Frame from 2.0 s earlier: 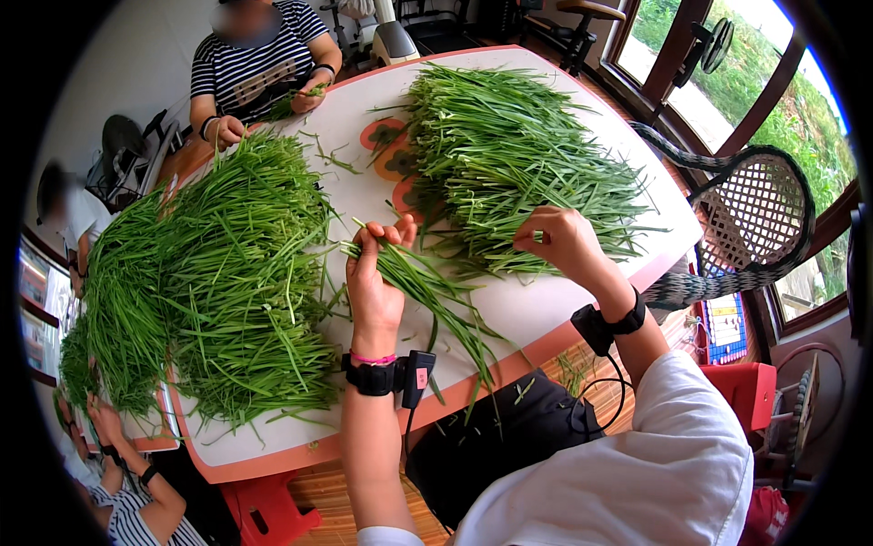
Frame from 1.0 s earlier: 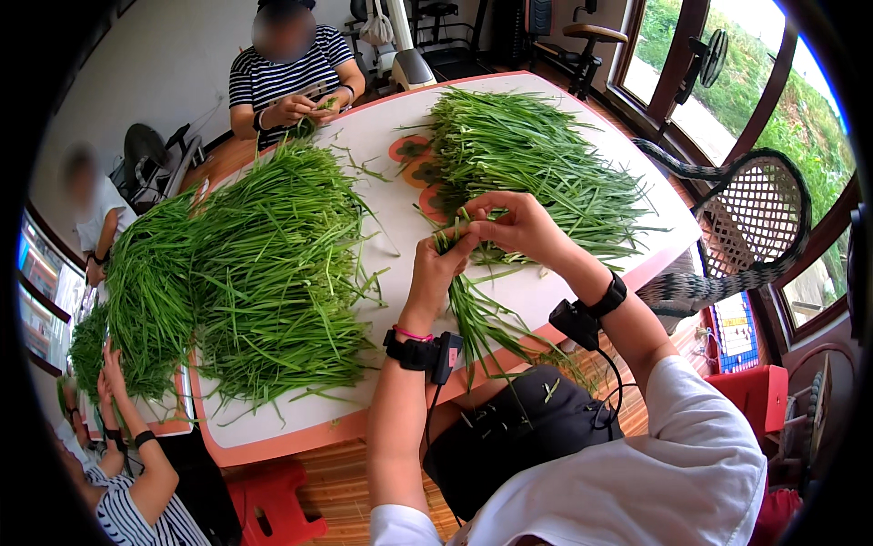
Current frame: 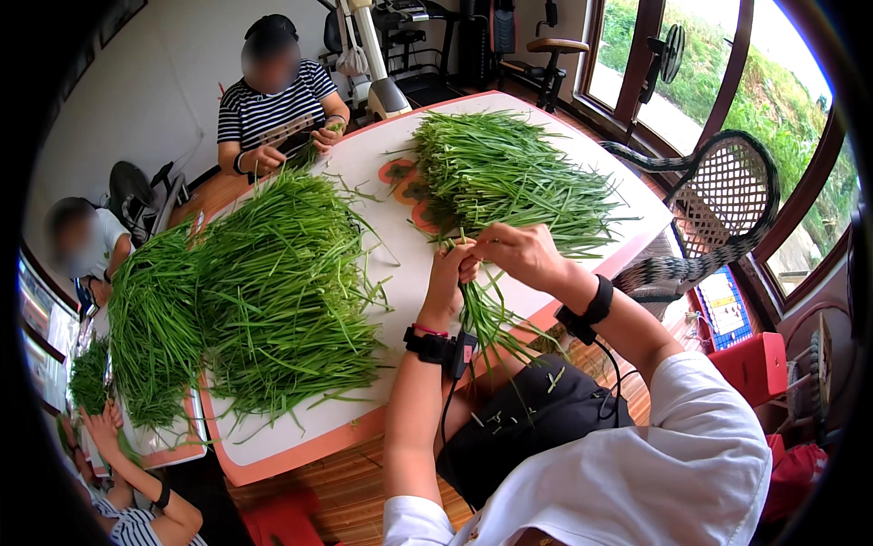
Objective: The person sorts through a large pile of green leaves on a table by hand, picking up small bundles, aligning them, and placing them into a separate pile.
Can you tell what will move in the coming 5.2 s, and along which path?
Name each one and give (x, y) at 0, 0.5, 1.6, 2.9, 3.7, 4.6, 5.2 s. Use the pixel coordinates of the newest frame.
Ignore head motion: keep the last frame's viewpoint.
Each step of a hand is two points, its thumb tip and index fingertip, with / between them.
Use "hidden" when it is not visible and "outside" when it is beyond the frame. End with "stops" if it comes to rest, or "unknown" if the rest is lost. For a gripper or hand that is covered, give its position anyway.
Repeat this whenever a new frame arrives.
bunch of green chives: (476, 298) (471, 293) (490, 273) (460, 306) (517, 241) (486, 236) (499, 244)
left hand: (469, 242)/(475, 252) (435, 229)/(443, 234) (494, 245)/(489, 244) (375, 284)/(373, 275) (476, 188)/(482, 192) (477, 195)/(477, 192) (510, 219)/(508, 219)
right hand: (492, 256)/(479, 252) (636, 267)/(641, 267) (518, 244)/(523, 238) (505, 242)/(495, 241) (501, 190)/(493, 184) (503, 190)/(490, 174) (509, 206)/(509, 201)

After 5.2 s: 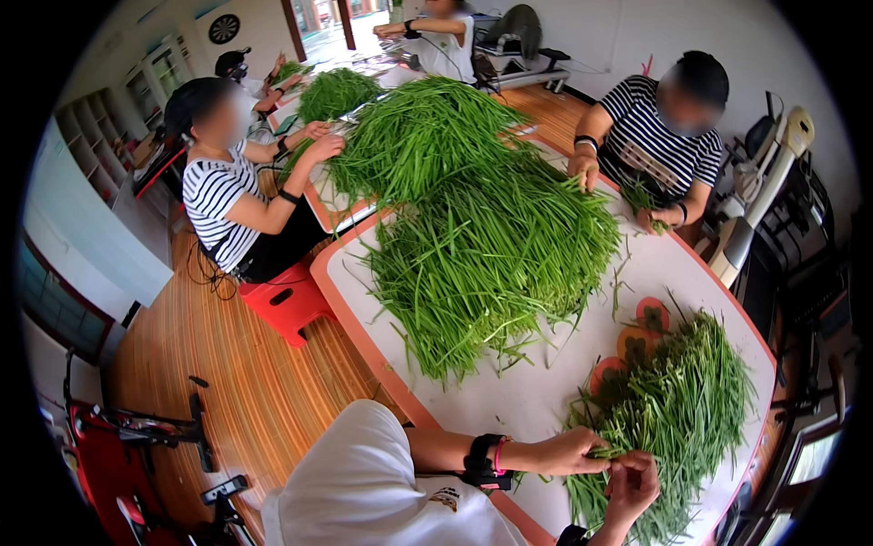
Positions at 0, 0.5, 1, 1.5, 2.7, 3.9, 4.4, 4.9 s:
bunch of green chives: (580, 461) (578, 472) (613, 421) (581, 408) (559, 437) stops
left hand: (606, 466)/(609, 462) (636, 458)/(622, 473) (648, 353)/(650, 368) (625, 353)/(626, 367) (602, 435)/(601, 438) (608, 390)/(608, 408) (610, 425)/(613, 430) (603, 432)/(606, 435)
right hand: (620, 461)/(624, 461) (645, 482)/(642, 484) outside (608, 469)/(614, 464) (606, 441)/(613, 435) (596, 466)/(602, 465) (611, 444)/(618, 443) (610, 435)/(617, 427)

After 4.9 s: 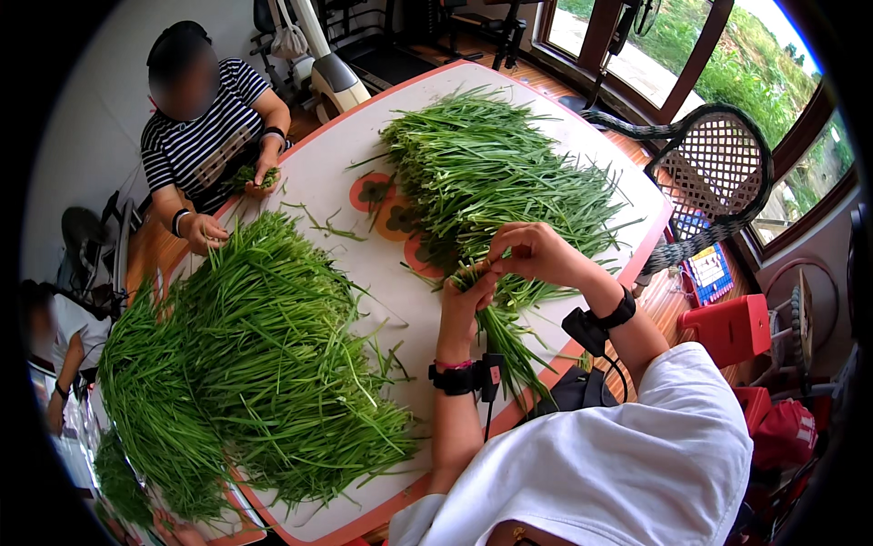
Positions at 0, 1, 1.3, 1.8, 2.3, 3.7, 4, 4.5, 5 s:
bunch of green chives: (494, 324) (501, 322) (527, 333) (490, 374) (499, 394) (532, 356) (522, 357) (512, 355) (501, 347)
single chive stalk: hidden hidden hidden hidden hidden (552, 331) (542, 322) (535, 320) (524, 306)
left hand: (492, 271)/(495, 268) (485, 273)/(490, 277) (506, 277)/(511, 286) (432, 320)/(439, 323) (443, 340)/(448, 329) (539, 307)/(542, 301) (506, 301)/(513, 307) (482, 298)/(492, 298) (456, 298)/(464, 295)
right hand: (499, 266)/(491, 258) (509, 275)/(505, 272) (533, 287)/(529, 282) (657, 260)/(658, 261) (571, 251)/(581, 245) (542, 297)/(540, 294) (588, 263)/(597, 261) (604, 294)/(604, 281) (575, 308)/(568, 308)

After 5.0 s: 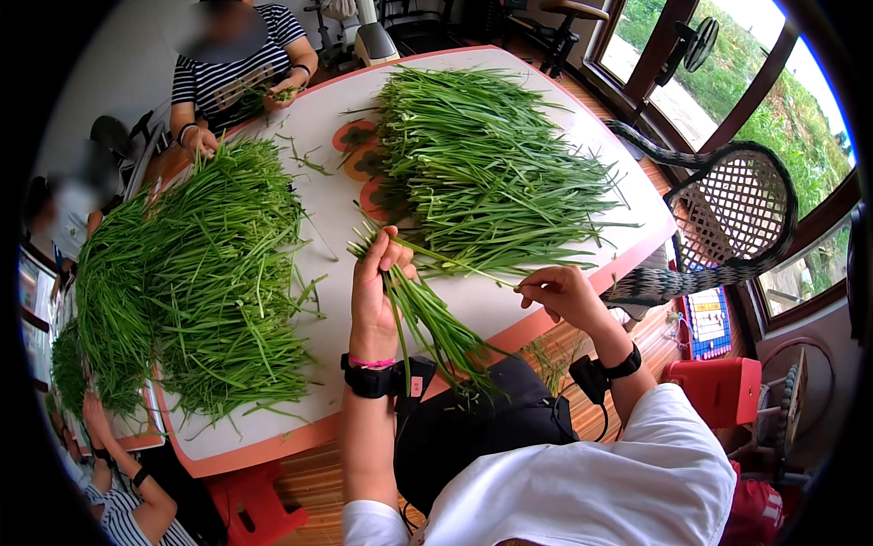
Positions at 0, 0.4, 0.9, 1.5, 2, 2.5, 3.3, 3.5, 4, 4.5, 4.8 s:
bunch of green chives: (420, 303) (425, 304) (450, 332) (454, 336) (451, 324) (434, 306) (442, 317) stops
single chive stalk: (461, 266) (484, 246) (481, 300) (485, 312) (470, 313) hidden hidden hidden hidden hidden hidden
left hand: (382, 233)/(391, 231) (383, 232)/(401, 219) (484, 275)/(483, 268) (487, 289)/(488, 286) (464, 279)/(465, 284) (391, 241)/(400, 243) (432, 248)/(432, 246) (427, 246)/(423, 251) (424, 245)/(423, 242) (441, 253)/(444, 253) (427, 254)/(433, 257)
right hand: (527, 289)/(520, 290) (551, 264)/(547, 272) (506, 267)/(502, 270) (494, 282)/(483, 273) (508, 290)/(504, 281) (533, 287)/(527, 280) (460, 240)/(464, 234) (449, 252)/(451, 246) (445, 260)/(450, 252) (448, 243)/(443, 237) (446, 259)/(440, 254)

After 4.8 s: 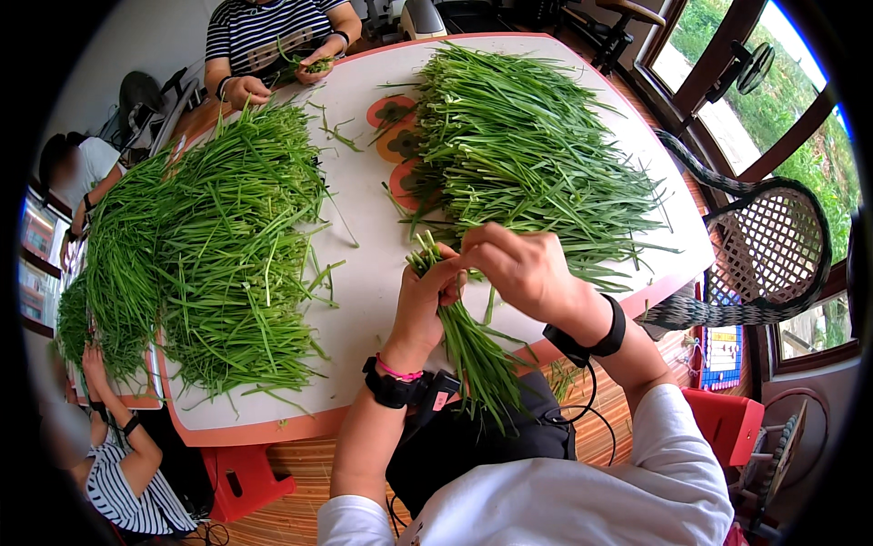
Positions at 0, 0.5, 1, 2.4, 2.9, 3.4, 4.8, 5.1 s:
bunch of green chives: (462, 330) (465, 329) (466, 320) (466, 338) (455, 337) (459, 334) (446, 335) (445, 334)
woven wicker armchair: (743, 254) (743, 254) (743, 254) (742, 266) (729, 288) (726, 306) stops
left hand: (458, 257)/(464, 261) (450, 252)/(461, 263) (419, 237)/(435, 241) (406, 243)/(422, 238) (390, 242)/(403, 235) (396, 231)/(412, 225) (410, 235)/(427, 228) (411, 232)/(434, 229)
right hand: (478, 268)/(472, 262) (521, 295)/(507, 279) (545, 366)/(542, 358) (652, 296)/(657, 298) (679, 350)/(684, 346) (683, 385)/(683, 381) (620, 266)/(655, 290) (623, 267)/(657, 295)

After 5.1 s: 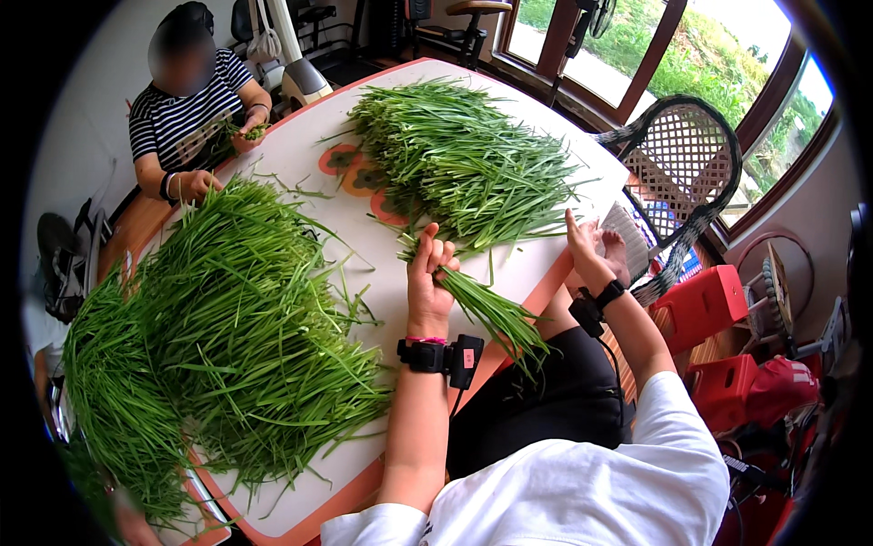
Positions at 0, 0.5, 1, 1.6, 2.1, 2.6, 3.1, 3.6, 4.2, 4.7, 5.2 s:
bunch of green chives: (480, 299) (480, 296) (469, 296) (471, 288) (480, 288) (477, 293) (475, 296) (474, 295) (484, 284) (483, 280) (474, 284)
single chive stalk: hidden hidden hidden (489, 243) (466, 278) (448, 293) (443, 296) (443, 290) (455, 283) hidden hidden
left hand: (420, 234)/(434, 225) (425, 233)/(440, 226) (418, 249)/(427, 244) (416, 250)/(427, 243) (434, 243)/(444, 245) (424, 241)/(436, 241) (420, 239)/(435, 235) (419, 247)/(435, 247) (436, 222)/(448, 226) (461, 228)/(459, 222) (437, 235)/(442, 232)
right hand: (565, 208)/(599, 218) (583, 217)/(602, 217) (568, 211)/(592, 187) (481, 215)/(477, 203) (451, 225)/(445, 216) (560, 372)/(553, 369) (534, 356)/(523, 335) (573, 354)/(550, 338) (486, 212)/(479, 207) (472, 227)/(474, 218) (481, 187)/(480, 179)

